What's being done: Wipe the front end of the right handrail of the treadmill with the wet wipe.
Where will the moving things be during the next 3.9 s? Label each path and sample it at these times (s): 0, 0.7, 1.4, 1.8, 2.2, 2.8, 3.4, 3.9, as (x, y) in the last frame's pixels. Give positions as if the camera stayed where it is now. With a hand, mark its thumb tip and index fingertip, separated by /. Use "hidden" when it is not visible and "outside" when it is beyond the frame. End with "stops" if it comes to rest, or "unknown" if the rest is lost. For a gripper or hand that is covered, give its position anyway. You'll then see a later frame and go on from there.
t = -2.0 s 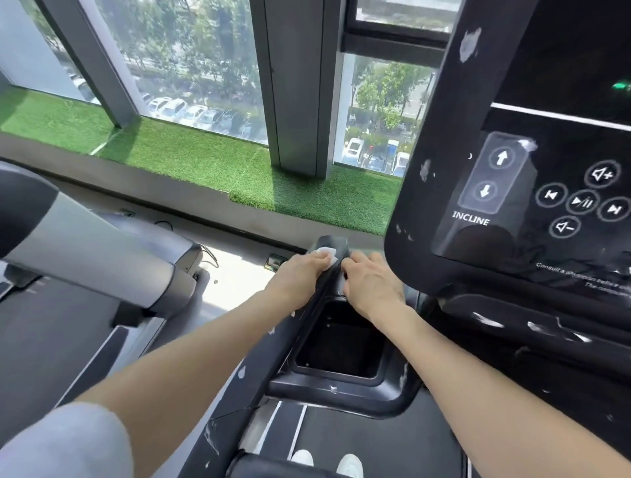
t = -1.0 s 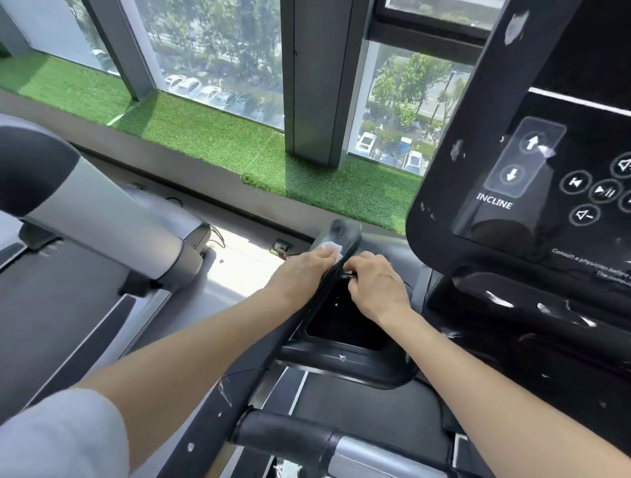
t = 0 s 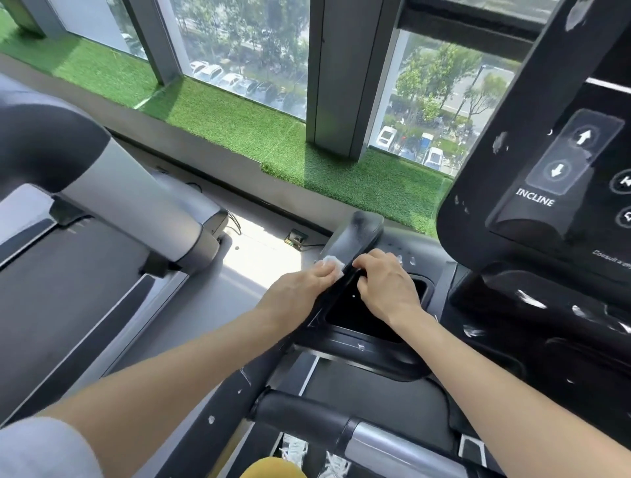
small white wet wipe: (333, 264) (308, 289) (308, 280) (302, 283) (283, 315) (255, 315) (348, 218) (320, 257)
left hand: (322, 277)/(341, 275) (286, 313)/(316, 297) (293, 305)/(316, 285) (294, 303)/(311, 290) (276, 337)/(297, 318) (248, 326)/(261, 316) (304, 278)/(309, 253) (236, 315)/(244, 295)
right hand: (363, 271)/(354, 258) (353, 274)/(340, 261) (330, 279)/(321, 273) (327, 287)/(318, 281) (324, 295)/(315, 289) (279, 313)/(287, 324) (357, 218)/(348, 213) (340, 260)/(314, 243)

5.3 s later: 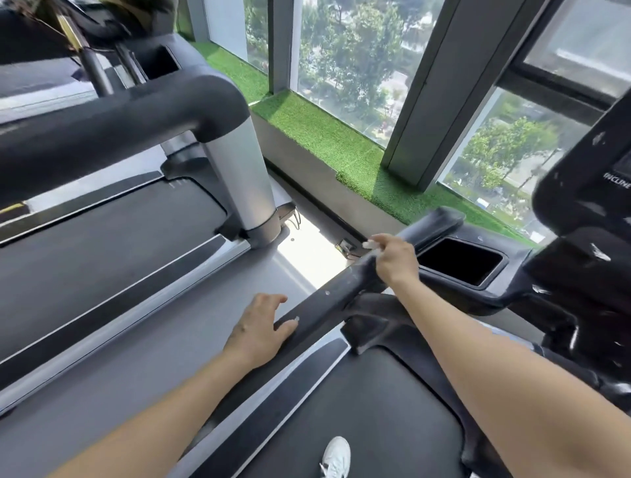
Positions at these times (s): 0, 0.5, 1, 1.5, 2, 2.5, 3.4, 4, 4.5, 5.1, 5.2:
small white wet wipe: (372, 244) (327, 288) (315, 295) (336, 281) (354, 271) (357, 278) (345, 280) (320, 300) (309, 308) (284, 325) (269, 339)
left hand: (295, 316)/(284, 294) (303, 311)/(294, 287) (296, 344)/(291, 311) (295, 341)/(286, 303) (297, 341)/(288, 305) (296, 341)/(288, 309) (287, 346)/(280, 317) (287, 346)/(278, 322) (257, 370)/(253, 340) stops
right hand: (386, 253)/(373, 236) (350, 286)/(326, 274) (328, 287)/(319, 285) (353, 273)/(342, 271) (370, 263)/(360, 262) (376, 274)/(361, 269) (361, 275)/(350, 275) (338, 291)/(322, 288) (321, 301)/(311, 297) (288, 320)/(290, 317) (276, 335)/(271, 327)

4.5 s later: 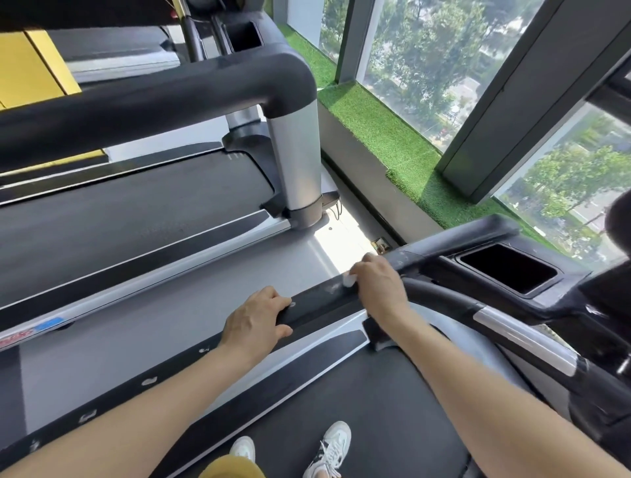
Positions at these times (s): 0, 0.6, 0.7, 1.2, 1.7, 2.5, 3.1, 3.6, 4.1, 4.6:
small white wet wipe: (349, 279) (324, 289) (309, 297) (337, 275) (350, 271) (312, 291) (274, 307) (279, 303) (296, 294) (403, 249)
left hand: (294, 321)/(294, 295) (295, 319)/(295, 294) (296, 320)/(295, 296) (295, 319)/(295, 293) (295, 319)/(295, 294) (261, 335)/(263, 308) (261, 332)/(263, 308) (260, 333)/(263, 308) (268, 326)/(259, 315) (321, 287)/(317, 277)
right hand: (362, 274)/(353, 270) (329, 285)/(330, 283) (316, 295)/(312, 287) (354, 271)/(344, 268) (370, 267)/(361, 264) (332, 289)/(321, 284) (290, 302)/(285, 296) (296, 295)/(287, 290) (309, 291)/(303, 286) (419, 250)/(409, 249)

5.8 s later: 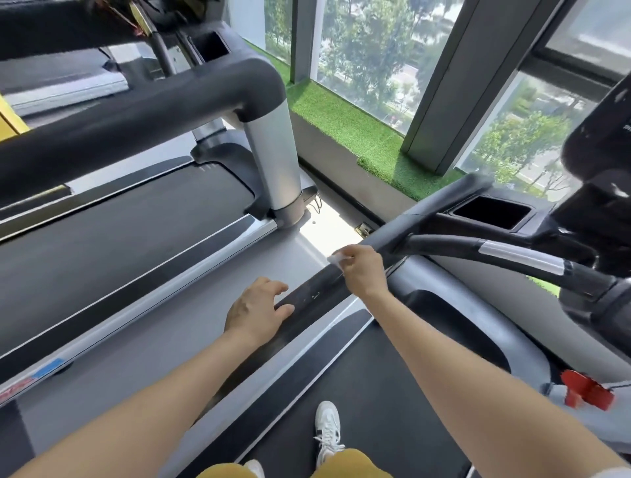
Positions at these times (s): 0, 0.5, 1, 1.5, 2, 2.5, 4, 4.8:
small white wet wipe: (336, 259) (314, 290) (302, 293) (249, 335) (242, 340) (275, 309) (266, 333) (345, 249)
left hand: (292, 299)/(286, 282) (273, 328)/(268, 307) (232, 366)/(230, 339) (230, 365)/(231, 339) (231, 365)/(231, 340) (232, 362)/(230, 337) (243, 328)/(243, 338) (296, 293)/(295, 283)
right hand: (345, 259)/(336, 255) (330, 291)/(311, 287) (323, 297)/(305, 291) (260, 329)/(253, 325) (266, 355)/(257, 359) (289, 313)/(281, 310) (283, 330)/(270, 330) (357, 255)/(350, 251)

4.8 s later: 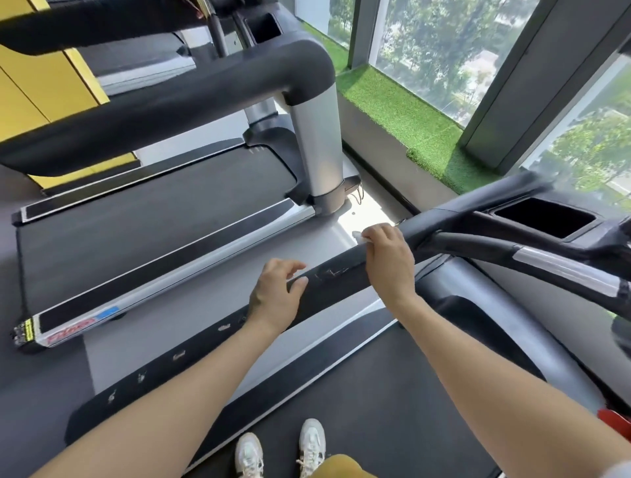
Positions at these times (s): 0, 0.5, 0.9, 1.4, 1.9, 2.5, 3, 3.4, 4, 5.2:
small white wet wipe: (361, 238) (321, 272) (246, 312) (342, 251) (330, 262) (215, 328) (219, 329) (231, 322) (200, 341) (204, 337)
left hand: (303, 274)/(305, 265) (236, 296)/(240, 289) (206, 326)/(212, 316) (261, 299)/(262, 288) (246, 300)/(248, 288) (201, 361)/(201, 330) (192, 359)/(192, 334) stops
right hand: (373, 246)/(366, 240) (341, 286)/(321, 273) (264, 327)/(244, 307) (355, 258)/(348, 242) (350, 278)/(331, 260) (236, 333)/(214, 325) (233, 335)/(233, 345) (244, 328)/(242, 335) (212, 360)/(207, 368) (218, 343)/(213, 346)

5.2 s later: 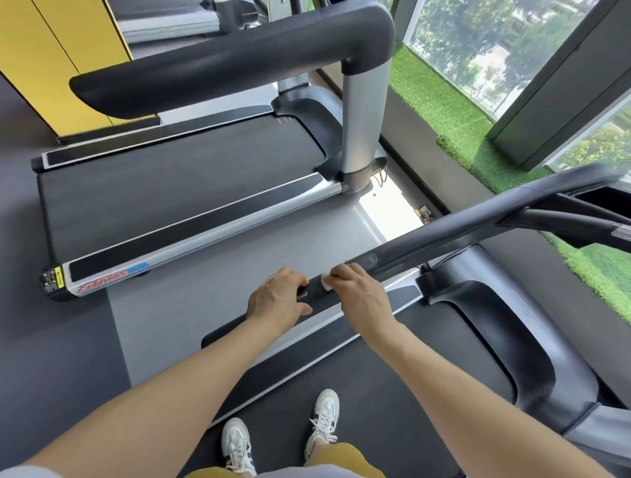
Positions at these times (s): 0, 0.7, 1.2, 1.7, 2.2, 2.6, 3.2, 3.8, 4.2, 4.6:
small white wet wipe: (326, 281) (332, 272) (285, 302) (307, 289) (317, 281) (311, 282) (243, 321) (287, 299) (265, 310) (252, 319)
left hand: (312, 300)/(307, 279) (274, 317)/(272, 296) (275, 318)/(272, 296) (275, 318)/(272, 294) (275, 318)/(272, 294) (254, 330)/(249, 306) (248, 334)/(244, 315) (221, 352)/(217, 324) stops
right hand: (345, 287)/(331, 291) (343, 289)/(331, 286) (296, 317)/(284, 314) (323, 293)/(312, 297) (323, 293)/(314, 290) (324, 298)/(310, 292) (249, 337)/(240, 334) (303, 317)/(282, 307) (272, 318)/(263, 318) (254, 332)/(249, 331)

